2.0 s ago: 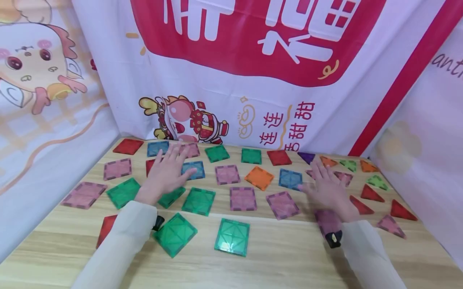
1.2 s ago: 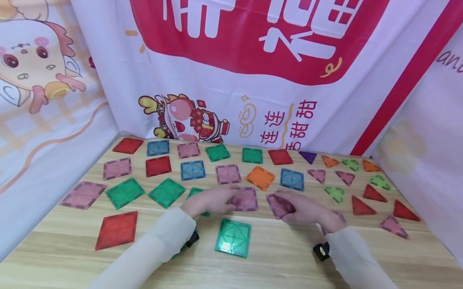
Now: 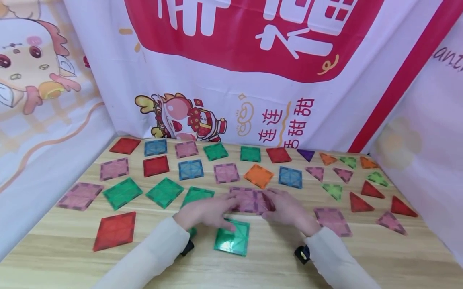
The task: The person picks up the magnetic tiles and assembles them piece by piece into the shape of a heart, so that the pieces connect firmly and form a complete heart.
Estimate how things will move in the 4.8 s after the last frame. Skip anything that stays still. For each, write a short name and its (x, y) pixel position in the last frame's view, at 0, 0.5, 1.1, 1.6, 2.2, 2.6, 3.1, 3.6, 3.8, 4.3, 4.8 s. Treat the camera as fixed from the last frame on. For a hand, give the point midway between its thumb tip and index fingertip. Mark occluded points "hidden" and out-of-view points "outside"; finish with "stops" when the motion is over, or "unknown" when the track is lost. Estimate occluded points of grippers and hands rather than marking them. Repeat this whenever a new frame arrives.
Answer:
green square magnetic tile: (232, 237) (237, 231) (240, 225) stops
orange square magnetic tile: (258, 177) (258, 177) (258, 177) (256, 175) (257, 175) (267, 190) (269, 223) (268, 227) stops
right hand: (260, 202) (261, 204) (262, 192) (254, 171) (254, 171) (262, 189) (263, 221) (259, 227) (259, 227) (263, 218) (264, 215)

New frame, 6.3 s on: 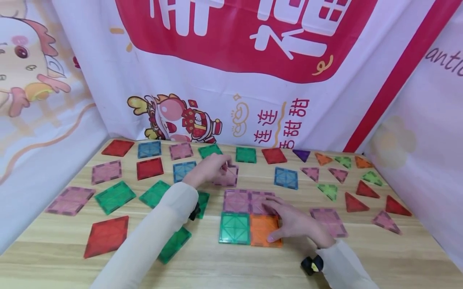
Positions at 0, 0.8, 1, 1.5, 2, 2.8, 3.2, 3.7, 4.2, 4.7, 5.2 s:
pink square magnetic tile: (226, 176) (238, 180) (239, 180) (239, 180) (242, 180) (262, 181) stops
green square magnetic tile: (202, 202) (202, 202) (202, 202) (202, 202) (202, 202) (202, 202) (202, 202) (202, 202) (192, 203) (203, 199) (222, 179)
left hand: (226, 170) (237, 177) (237, 176) (235, 177) (237, 177) (258, 179) (262, 179) (223, 176) (194, 202) (204, 190) (221, 173)

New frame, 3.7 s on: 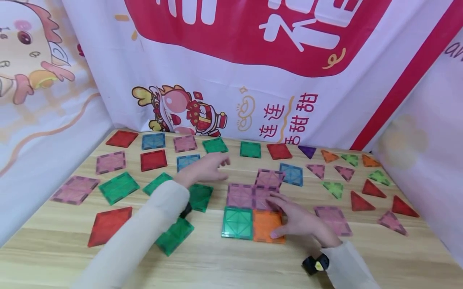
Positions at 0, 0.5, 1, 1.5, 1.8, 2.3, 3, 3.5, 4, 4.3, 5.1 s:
green square magnetic tile: (199, 197) (196, 198) (208, 194) (228, 174) (241, 174) stops
green square magnetic tile: (156, 184) (156, 184) (156, 184) (156, 184) (156, 184) (156, 184) (156, 184) (156, 184) (156, 184) (159, 191) (170, 186)
left hand: (227, 171) (197, 197) (208, 185) (226, 168) (239, 169) (242, 172) (242, 172) (223, 165) (175, 172) (168, 181) (171, 180)

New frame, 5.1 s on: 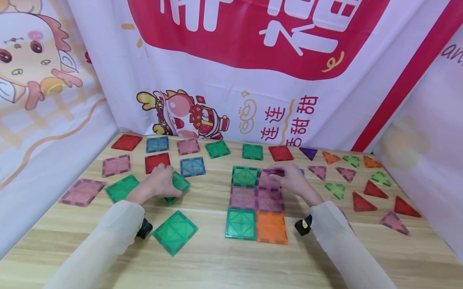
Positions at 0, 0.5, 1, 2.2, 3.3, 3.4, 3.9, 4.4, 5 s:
green square magnetic tile: (241, 224) (241, 224) (241, 224) (241, 224) (241, 224) (241, 224) (241, 224) (241, 224) (228, 210)
orange square magnetic tile: (271, 227) (271, 227) (271, 227) (271, 227) (271, 227) (271, 227) (271, 227) (271, 227) (252, 227)
green square magnetic tile: (175, 186) (198, 179) (224, 185) (230, 185) (230, 185) (230, 185) (230, 185) (230, 185) (233, 175)
green square magnetic tile: (175, 233) (175, 233) (175, 233) (175, 233) (192, 220) (198, 216) (222, 210) (227, 211) (217, 192)
left hand: (175, 182) (197, 174) (221, 180) (192, 193) (196, 214) (202, 211) (222, 206) (228, 205) (216, 184)

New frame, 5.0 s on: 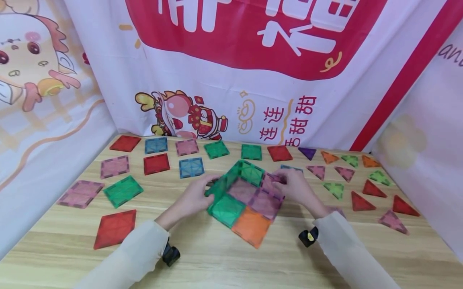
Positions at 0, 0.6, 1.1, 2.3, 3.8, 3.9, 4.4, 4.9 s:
pink square magnetic tile: (265, 205) (257, 213) (248, 216) stops
green square magnetic tile: (227, 210) (223, 195) (225, 187) stops
orange square magnetic tile: (252, 227) (231, 220) (220, 212) stops
pink square magnetic tile: (273, 187) (272, 203) (266, 210) stops
green square magnetic tile: (252, 173) (262, 177) (266, 183) stops
green square magnetic tile: (232, 175) (245, 170) (253, 171) stops
green square magnetic tile: (216, 193) (221, 174) (229, 168) stops
blue square magnetic tile: (191, 168) (191, 168) (191, 168) (194, 166) (212, 176) stops
green square magnetic tile: (123, 191) (123, 191) (123, 191) (123, 191) (123, 191) (123, 191) (128, 188) (136, 186)
left hand: (215, 184) (219, 168) (228, 162) (195, 165) (180, 168) (167, 169) (131, 186) (141, 180)
right hand: (268, 181) (268, 194) (260, 195) (257, 163) stops

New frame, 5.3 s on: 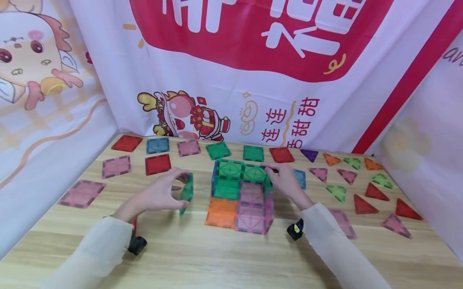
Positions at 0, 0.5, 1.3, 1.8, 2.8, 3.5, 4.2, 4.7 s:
pink square magnetic tile: (252, 193) (252, 193) (254, 200) (252, 204) stops
pink square magnetic tile: (250, 218) (250, 218) (231, 210) (224, 202) stops
green square magnetic tile: (227, 189) (227, 189) (244, 184) (251, 186) stops
orange square magnetic tile: (222, 214) (222, 214) (221, 193) (225, 186) stops
pink square magnetic tile: (269, 212) (269, 212) (241, 221) (223, 215) stops
green square magnetic tile: (268, 185) (268, 185) (269, 206) (255, 216) stops
green square magnetic tile: (255, 173) (255, 173) (269, 185) (269, 196) stops
green square magnetic tile: (231, 169) (231, 169) (257, 170) (266, 176) stops
blue square magnetic tile: (215, 178) (215, 178) (239, 166) (252, 168) stops
green square magnetic tile: (187, 193) (209, 201) (216, 172) (226, 167) stops
red square magnetic tile: (134, 226) (134, 226) (134, 226) (134, 226) (128, 221) (198, 179) (212, 178) (211, 178)
left hand: (187, 187) (207, 197) (205, 175) (206, 166) (135, 219) (197, 173) (210, 169) (172, 160)
right hand: (259, 165) (259, 165) (268, 184) (265, 197) stops

